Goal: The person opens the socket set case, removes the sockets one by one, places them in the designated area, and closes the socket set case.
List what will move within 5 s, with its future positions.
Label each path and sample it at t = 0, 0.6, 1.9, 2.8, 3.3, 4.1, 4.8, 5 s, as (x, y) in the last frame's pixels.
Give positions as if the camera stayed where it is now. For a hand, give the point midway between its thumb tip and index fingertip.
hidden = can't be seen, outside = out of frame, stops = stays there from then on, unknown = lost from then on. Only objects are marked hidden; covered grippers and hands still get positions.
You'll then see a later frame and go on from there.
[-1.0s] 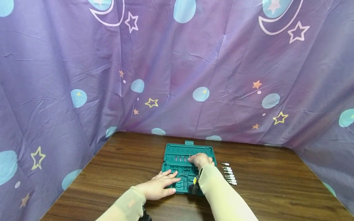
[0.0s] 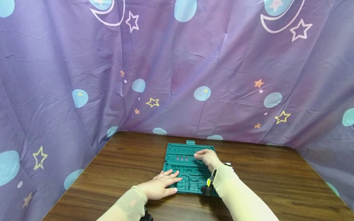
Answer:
small chrome bit socket: (196, 155) (215, 157) (234, 184) stops
right hand: (200, 154) (220, 159) (239, 185) (240, 184) (239, 179) (199, 152) (189, 158) (192, 157)

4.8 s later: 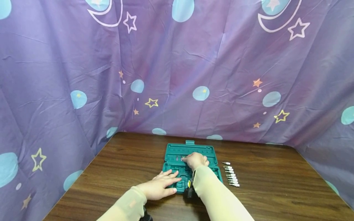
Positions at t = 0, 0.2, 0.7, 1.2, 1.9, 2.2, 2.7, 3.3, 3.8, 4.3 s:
small chrome bit socket: (185, 160) (184, 159) (185, 159) (186, 154) (200, 154) (208, 157) (223, 166) (235, 185) stops
right hand: (189, 158) (192, 157) (190, 157) (190, 154) (205, 155) (213, 157) (227, 166) (240, 184) stops

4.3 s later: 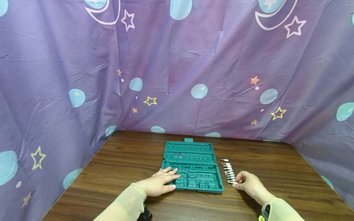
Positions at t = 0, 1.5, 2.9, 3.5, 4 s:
small chrome bit socket: (180, 156) (180, 156) (180, 156) (182, 151) (191, 152)
right hand: (238, 182) (186, 150) (184, 155) (186, 150) (195, 152)

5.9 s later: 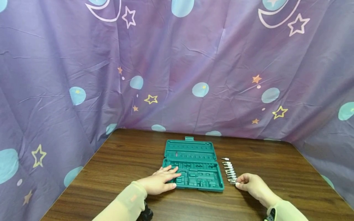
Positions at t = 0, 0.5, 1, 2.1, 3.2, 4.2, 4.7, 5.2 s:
small chrome bit socket: (176, 154) (176, 154) (176, 154) (176, 154) (176, 155) (176, 151) (179, 150) (191, 151)
right hand: (239, 182) (240, 182) (240, 182) (192, 152) (183, 153) (180, 151) (184, 150) (196, 151)

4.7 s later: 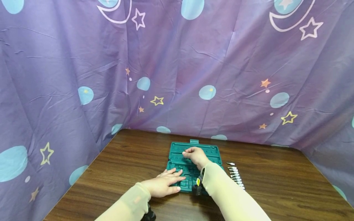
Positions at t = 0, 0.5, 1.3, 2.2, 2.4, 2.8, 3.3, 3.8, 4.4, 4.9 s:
small chrome bit socket: (184, 153) (197, 154) (223, 165) (240, 187) (241, 189) (241, 193) stops
right hand: (189, 152) (202, 154) (227, 164) (245, 184) (246, 188) (246, 191) (246, 192) (229, 156) (220, 144) (224, 134)

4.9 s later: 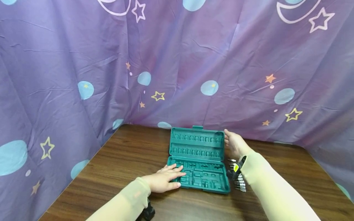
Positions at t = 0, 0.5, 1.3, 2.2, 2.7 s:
teal plastic socket set case: (197, 160) (197, 161) (198, 173) stops
right hand: (226, 131) (227, 135) (224, 180) (202, 175) (203, 174)

